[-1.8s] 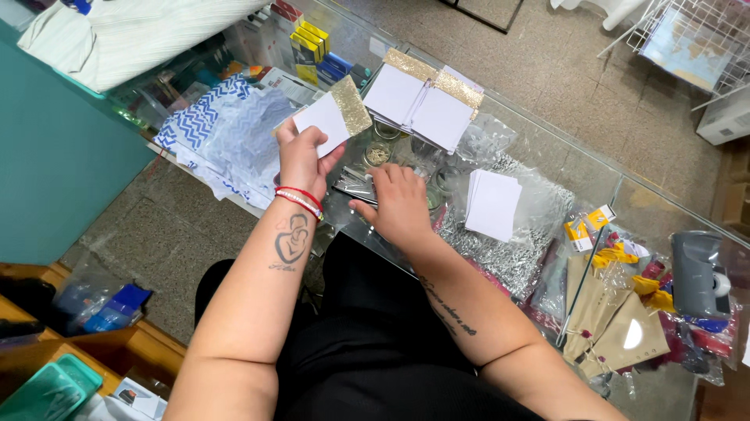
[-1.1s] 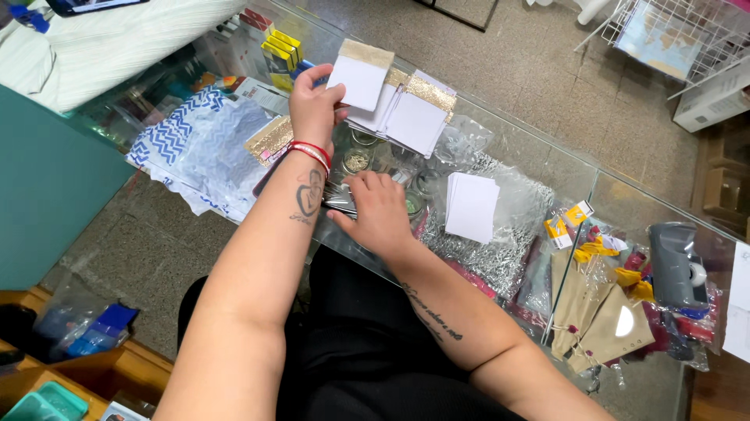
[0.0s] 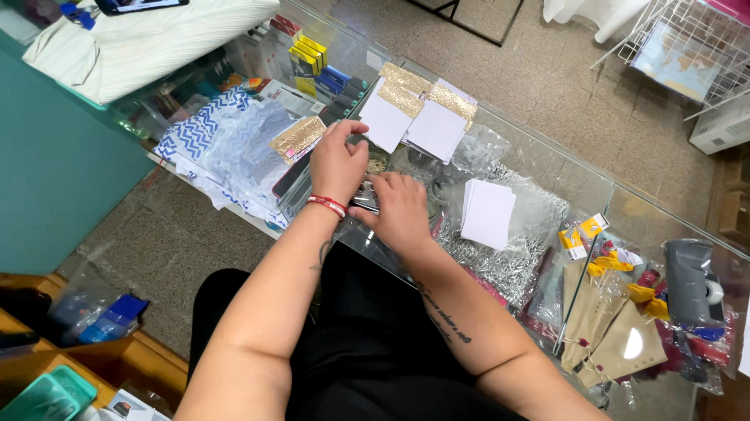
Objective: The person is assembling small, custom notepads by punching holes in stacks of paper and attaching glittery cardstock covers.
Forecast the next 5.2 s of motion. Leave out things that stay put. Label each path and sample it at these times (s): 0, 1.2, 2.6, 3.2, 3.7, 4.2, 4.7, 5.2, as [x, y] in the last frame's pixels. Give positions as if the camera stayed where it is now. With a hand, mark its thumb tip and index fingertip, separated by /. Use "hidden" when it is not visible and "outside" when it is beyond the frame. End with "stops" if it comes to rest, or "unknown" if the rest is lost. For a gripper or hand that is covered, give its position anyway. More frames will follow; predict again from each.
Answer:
white notepad with gold glitter top: [389, 115] [379, 113] [373, 111] [373, 111] [373, 111] [366, 104] [371, 99] [380, 99]
black and silver stapler: [367, 196] [383, 201] stops
left hand: [362, 145]/[365, 132] [368, 197]/[364, 202] [369, 199]/[363, 206] stops
right hand: [353, 215]/[369, 180] [376, 153]/[385, 93] [412, 161]/[428, 82] [415, 157]/[427, 82] [387, 156]/[413, 67] [369, 142]/[381, 67] [367, 132]/[399, 68] [369, 133]/[416, 71]

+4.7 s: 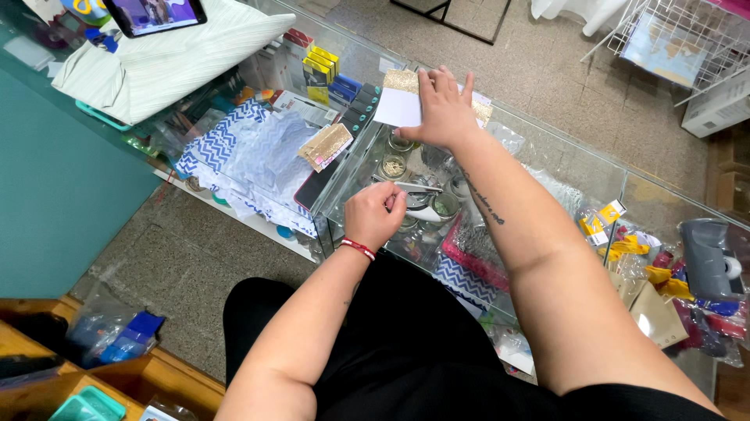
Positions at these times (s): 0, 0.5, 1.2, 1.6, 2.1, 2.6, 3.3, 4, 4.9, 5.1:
left hand: [401, 195]/[396, 205] [401, 195]/[397, 204] [412, 201]/[407, 206] [416, 212]/[416, 210] stops
right hand: [394, 132]/[422, 69] [396, 133]/[438, 70] [520, 159]/[525, 120] [515, 205]/[514, 182] [513, 203]/[517, 181] [512, 205]/[517, 179] [511, 201]/[515, 181] [511, 202]/[513, 182] [513, 202]/[520, 184] [521, 192]/[524, 184]

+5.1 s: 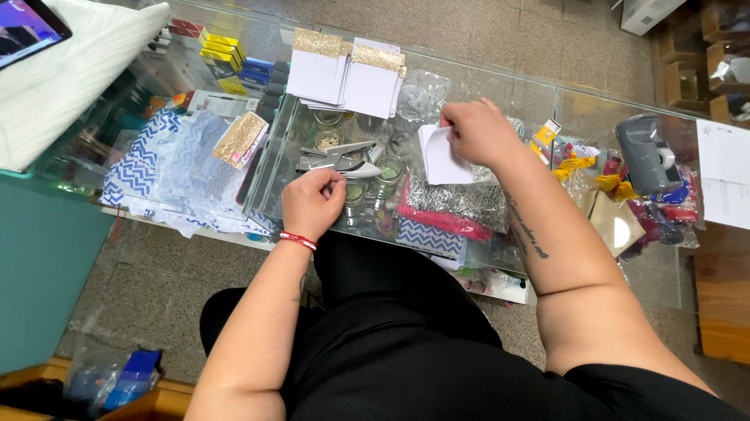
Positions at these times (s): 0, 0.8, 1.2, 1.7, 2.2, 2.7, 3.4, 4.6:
small bunch of white paper sheets: [446, 153] [335, 172] [324, 173] [308, 177] [313, 178] [312, 177] [310, 182] [315, 195]
folded gold glitter cardstock cover: [238, 137] [238, 137] [238, 137] [238, 137] [242, 128] [221, 118] [282, 146] [308, 164]
left hand: [341, 185]/[342, 186] [345, 181]/[341, 181] [330, 185]/[327, 170] [308, 193]/[295, 164] [250, 151]/[221, 120] [232, 138]/[207, 113] [271, 166]/[269, 132] [302, 171]/[300, 167]
right hand: [448, 137]/[449, 128] [340, 177]/[335, 136] [338, 170]/[329, 160] [322, 182]/[314, 164] [322, 173]/[314, 165] [322, 172]/[313, 165] [321, 176]/[310, 167] [320, 185]/[311, 173]

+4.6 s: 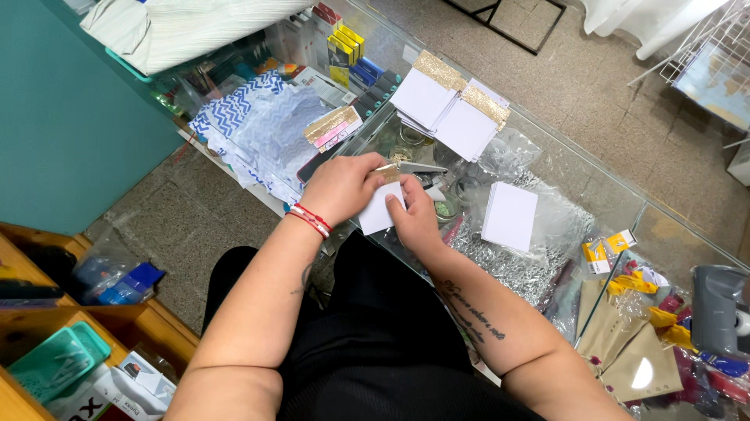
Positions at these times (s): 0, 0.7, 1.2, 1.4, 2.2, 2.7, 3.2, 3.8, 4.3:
small bunch of white paper sheets: [381, 205] [390, 173] [397, 174] [400, 174] [395, 175] [395, 175] [394, 181] [391, 162] [400, 167]
folded gold glitter cardstock cover: [386, 174] [365, 154] [369, 172] [369, 171] [367, 172] [367, 173] [365, 182] [364, 175] [371, 177]
left hand: [381, 178]/[379, 174] [363, 158]/[360, 154] [372, 174]/[355, 181] [372, 174]/[356, 182] [375, 171]/[367, 176] [374, 170]/[365, 176] [376, 178]/[365, 186] [371, 169]/[367, 169] [384, 173]/[380, 169]
right hand: [389, 197]/[386, 183] [398, 182]/[402, 175] [413, 174]/[412, 172] [414, 172]/[412, 169] [410, 176]/[410, 170] [411, 175]/[409, 170] [409, 177]/[409, 169] [395, 189]/[400, 178] [373, 203]/[377, 204]

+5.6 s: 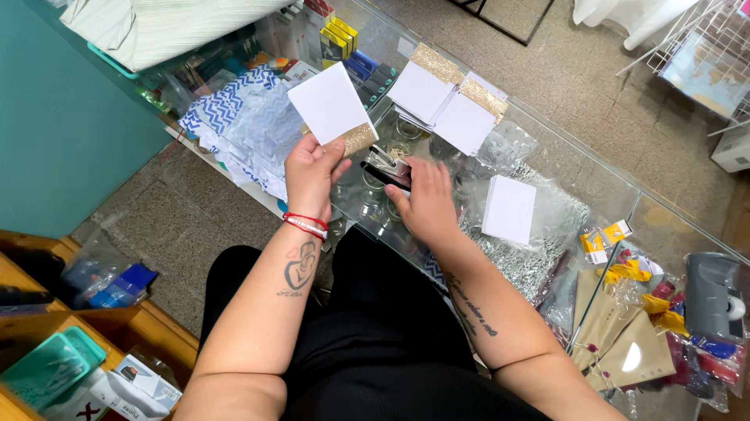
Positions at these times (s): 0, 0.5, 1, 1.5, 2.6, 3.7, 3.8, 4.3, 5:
black and silver stapler: [389, 171] [398, 171] [413, 170] [415, 166] [414, 172] [380, 186] [381, 185] [379, 186] [401, 192]
small bunch of white paper sheets: [332, 109] [371, 112] [391, 114] [394, 116] [392, 113] [346, 116] [346, 120] [334, 120] [410, 184]
folded gold glitter cardstock cover: [354, 140] [393, 145] [407, 148] [403, 153] [416, 146] [360, 152] [358, 156] [339, 156] [470, 138]
left hand: [341, 143]/[334, 131] [378, 149]/[370, 143] [394, 153]/[386, 148] [426, 173]/[423, 179] [391, 147]/[393, 151] [364, 151]/[355, 140] [362, 153]/[353, 140] [344, 152]/[338, 135] [378, 182]/[398, 161]
right hand: [384, 187]/[404, 162] [396, 190]/[403, 168] [402, 182]/[402, 192] [432, 173]/[412, 195] [402, 184]/[401, 191] [372, 210]/[395, 174] [373, 211]/[396, 175] [373, 207]/[396, 176] [401, 192]/[404, 184]

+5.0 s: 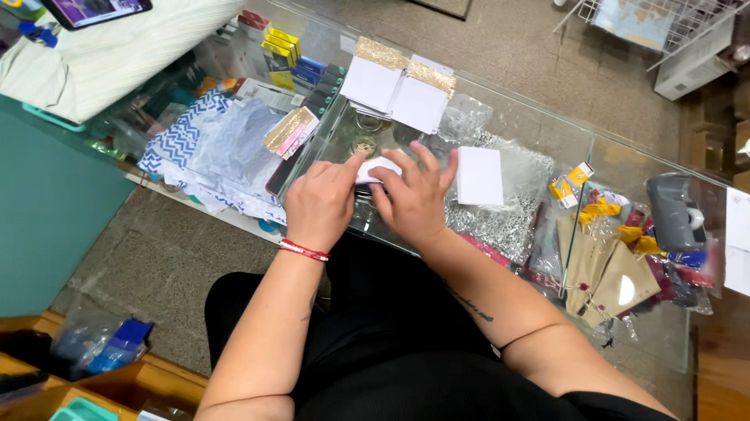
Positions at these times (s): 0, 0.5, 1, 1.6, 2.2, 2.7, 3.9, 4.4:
small bunch of white paper sheets: [377, 171] [477, 122] [467, 130] stops
folded gold glitter cardstock cover: [425, 117] [485, 96] [470, 111] stops
small bunch of white paper sheets: hidden hidden hidden hidden hidden [483, 193] [412, 201] [413, 206]
left hand: [348, 179]/[362, 154] [382, 196]/[392, 184] [402, 230]/[404, 227] [405, 225]/[408, 225] [404, 225]/[407, 225] [404, 224]/[409, 224] [413, 210]/[414, 198] [414, 212]/[410, 204]
right hand: [373, 183]/[374, 175] [489, 117]/[498, 113] [481, 143]/[482, 137] [477, 174]/[480, 158] [481, 164]/[473, 155] [485, 185]/[487, 169] [431, 200]/[430, 178] [488, 194]/[489, 169]

